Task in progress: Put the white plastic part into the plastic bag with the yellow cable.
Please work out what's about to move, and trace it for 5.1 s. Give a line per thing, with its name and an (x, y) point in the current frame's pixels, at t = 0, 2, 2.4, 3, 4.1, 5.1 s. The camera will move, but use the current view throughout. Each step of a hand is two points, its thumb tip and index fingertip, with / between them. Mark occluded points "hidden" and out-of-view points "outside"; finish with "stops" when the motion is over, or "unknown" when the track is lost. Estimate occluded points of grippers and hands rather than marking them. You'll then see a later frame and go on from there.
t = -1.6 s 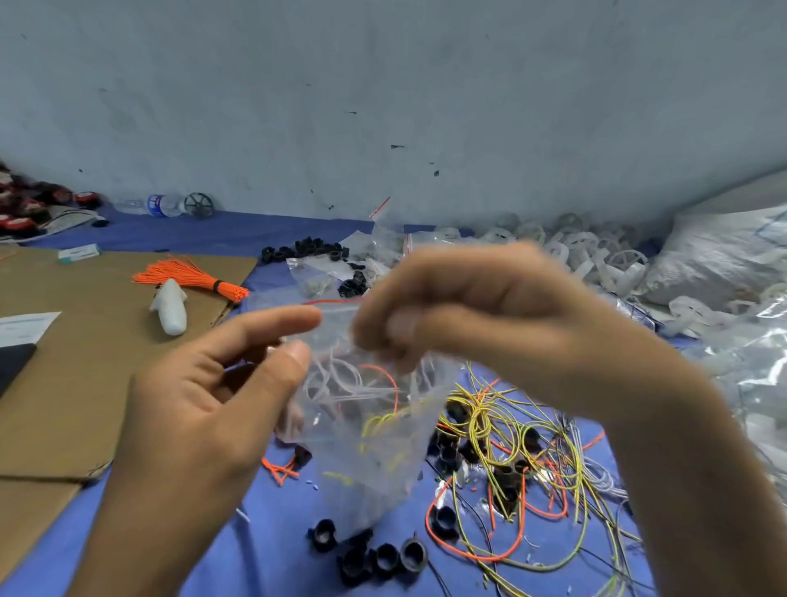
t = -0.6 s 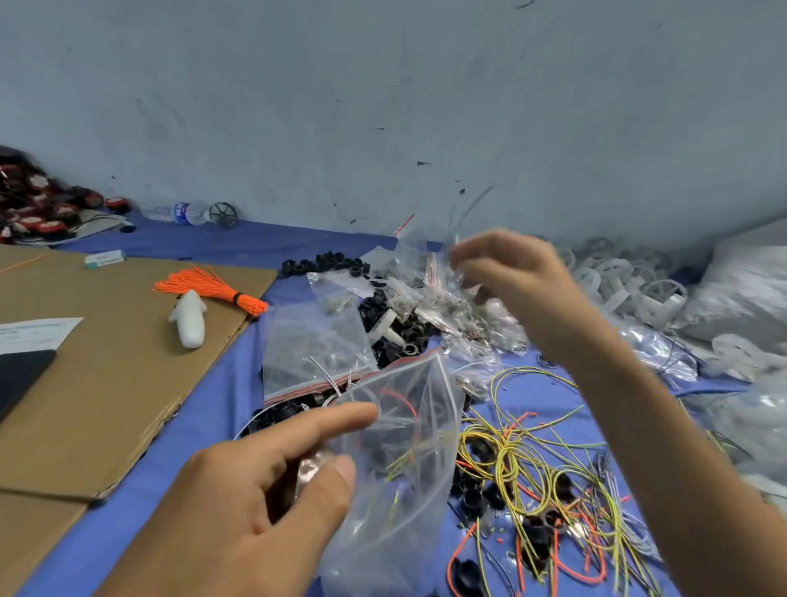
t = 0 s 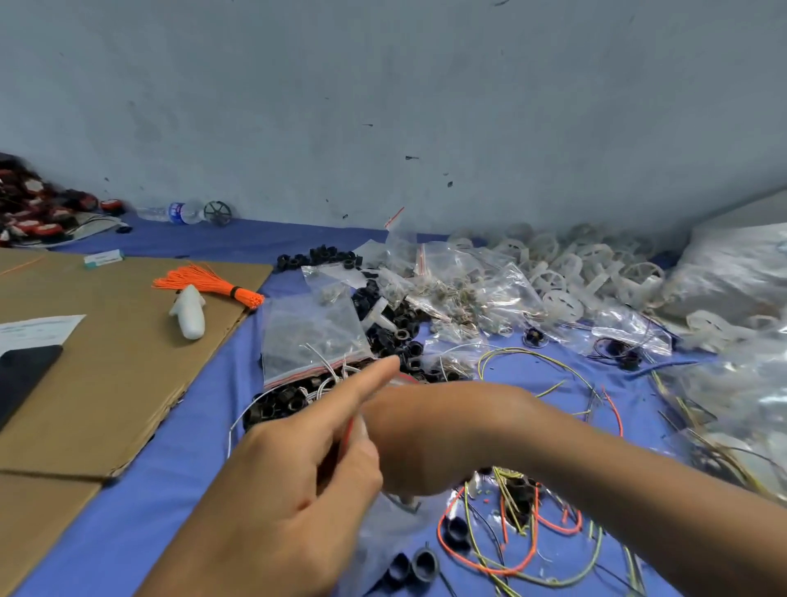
clear zip bag with red seal: (384, 523) hidden (368, 386) (372, 388) (395, 396) (432, 502)
black cable coil: hidden (684, 541) (681, 544) (718, 498) (744, 463) hidden
right hand: (368, 465)/(357, 467) (669, 567)/(680, 552) (701, 572)/(685, 555) (717, 476)/(703, 438) outside/(767, 432) (389, 420)/(406, 436)

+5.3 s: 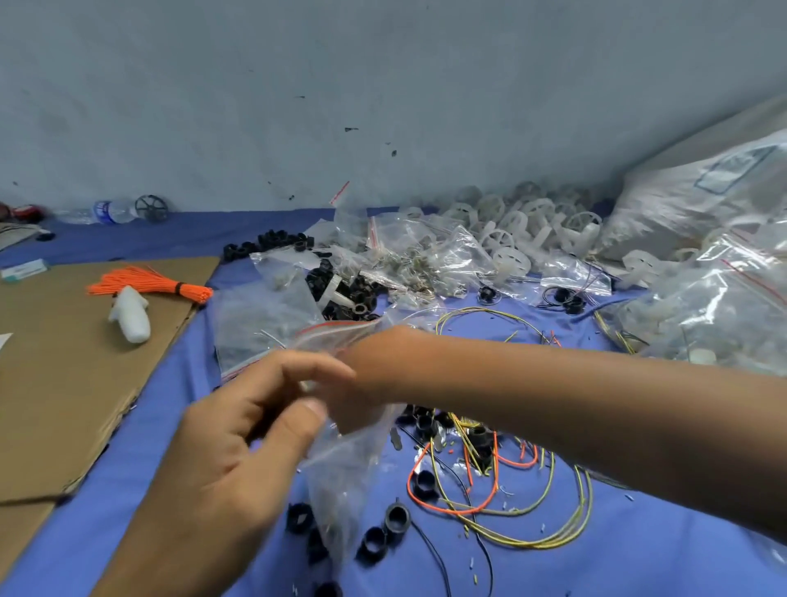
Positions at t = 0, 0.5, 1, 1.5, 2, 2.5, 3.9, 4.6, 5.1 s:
clear zip bag with red seal: (344, 455) (332, 385) (323, 386) (274, 378) (333, 391) hidden hidden hidden (344, 366)
black plastic ring: (424, 485) (424, 485) (414, 489) (428, 417) (323, 360) hidden hidden hidden hidden
left hand: (329, 409)/(358, 374) (269, 336)/(296, 272) (259, 353)/(283, 289) (183, 345)/(213, 304) (281, 362)/(300, 279) unknown
right hand: (326, 404)/(333, 399) (315, 333)/(305, 349) (419, 488)/(398, 484) (436, 422)/(414, 407) (361, 312)/(331, 276) unknown

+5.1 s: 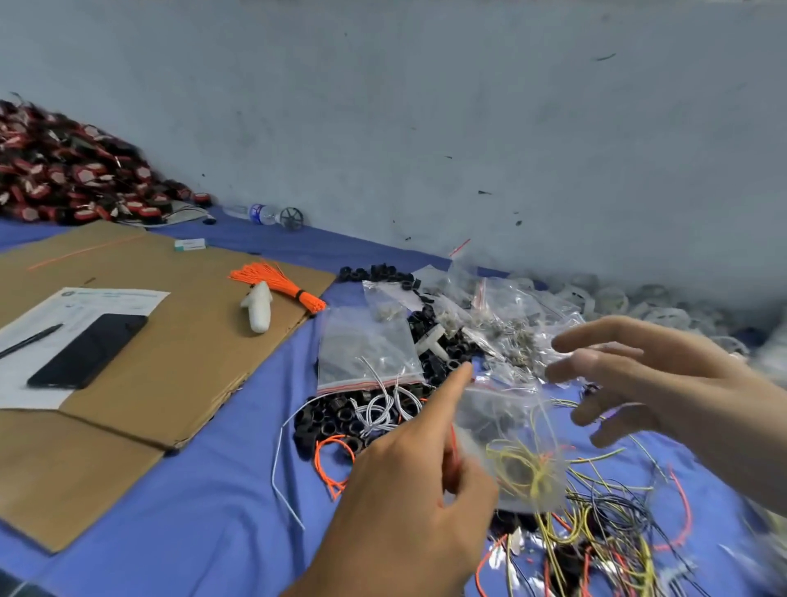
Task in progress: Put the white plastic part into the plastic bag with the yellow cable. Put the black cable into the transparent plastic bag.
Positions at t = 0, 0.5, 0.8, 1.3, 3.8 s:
clear zip bag with red seal: (510, 449) (465, 450) (487, 431) (504, 480) hidden
white plastic spoked wheel: (523, 474) (490, 464) (473, 459) (488, 501) hidden
white plastic spoked wheel: hidden hidden (498, 495) (496, 544) hidden
left hand: (485, 466)/(515, 362) (455, 499)/(433, 492) (414, 383)/(417, 341) (429, 398)/(424, 395) unknown
right hand: (583, 370)/(550, 344) (514, 359)/(495, 363) (588, 354)/(561, 353) (508, 372)/(497, 347) unknown

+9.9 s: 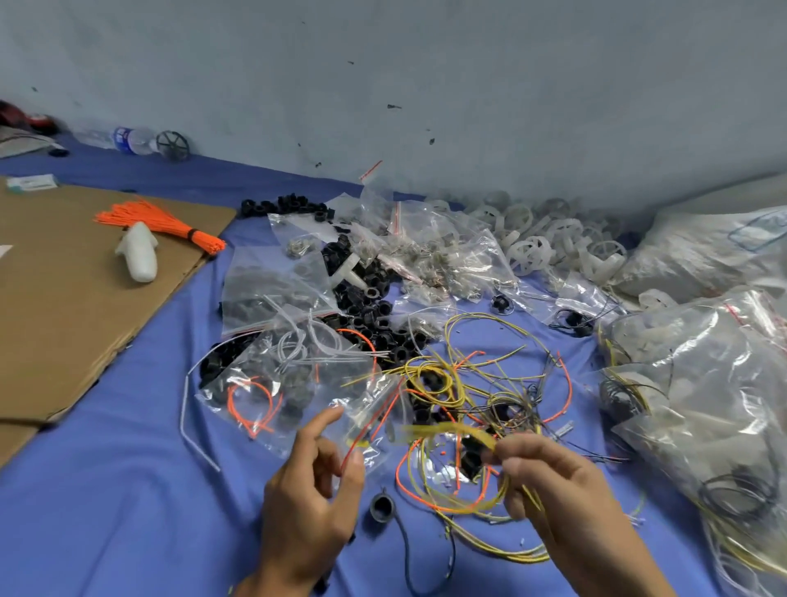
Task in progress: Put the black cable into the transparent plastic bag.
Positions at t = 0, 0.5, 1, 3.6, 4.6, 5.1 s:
clear zip bag with red seal: (301, 400) (305, 401) (305, 401) hidden (442, 386) (442, 386)
yellow cable coil: (457, 470) (467, 477) (453, 501) hidden (442, 353) (442, 353)
gray-white cable coil: (290, 342) (290, 342) (290, 342) (290, 342) (417, 486) (458, 508)
left hand: (362, 459)/(350, 410) (398, 456)/(387, 407) (405, 457)/(410, 447) unknown
right hand: (499, 475)/(490, 457) (522, 484)/(506, 468) (528, 497)/(511, 468) unknown

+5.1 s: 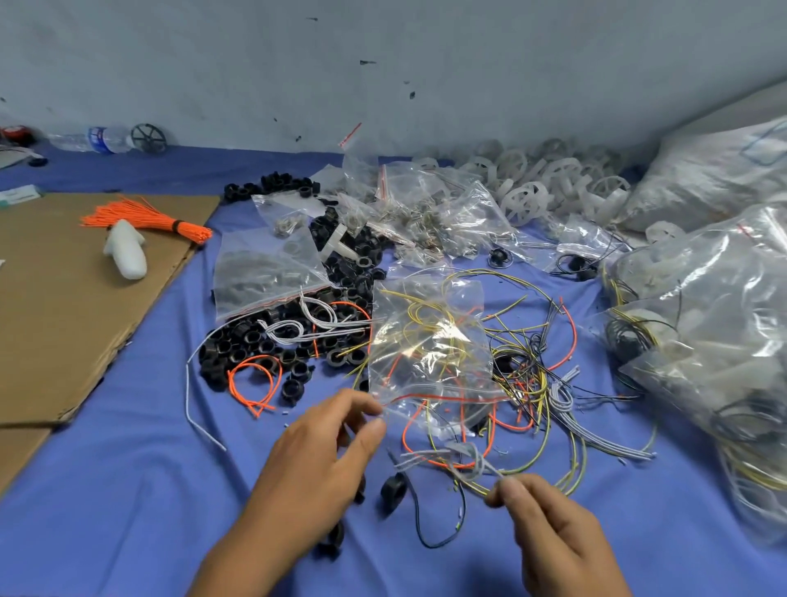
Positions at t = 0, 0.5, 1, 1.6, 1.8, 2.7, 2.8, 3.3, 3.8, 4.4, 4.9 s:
clear zip bag with red seal: (430, 345) (439, 341) (438, 338) (477, 345) stops
gray-white cable coil: (455, 460) (440, 418) (429, 344) (447, 342) hidden hidden hidden hidden hidden hidden hidden
black cable coil: (531, 363) (531, 363) (531, 363) hidden hidden (636, 276) (654, 260) (775, 182) outside (717, 326) (676, 377)
thin black cable loop: hidden hidden hidden hidden hidden hidden hidden (665, 383) (613, 428) (644, 414) (644, 414)
left hand: (382, 428)/(382, 417) (403, 408)/(403, 403) (409, 414)/(410, 403) (395, 423)/(400, 404) (358, 444)/(365, 423) (412, 441)/(423, 422) (441, 447)/(449, 429) (638, 392)/(609, 315) (617, 368)/(614, 388) (599, 312)/(624, 322) (560, 347)/(570, 350)
right hand: (490, 474)/(483, 500) (443, 419)/(428, 421) (420, 395)/(418, 382) (551, 359)/(539, 343) (562, 359)/(558, 339) (654, 285)/(660, 268) (676, 271)/(681, 251) (779, 205)/(774, 187) outside (723, 353)/(696, 332) (688, 390)/(652, 370)

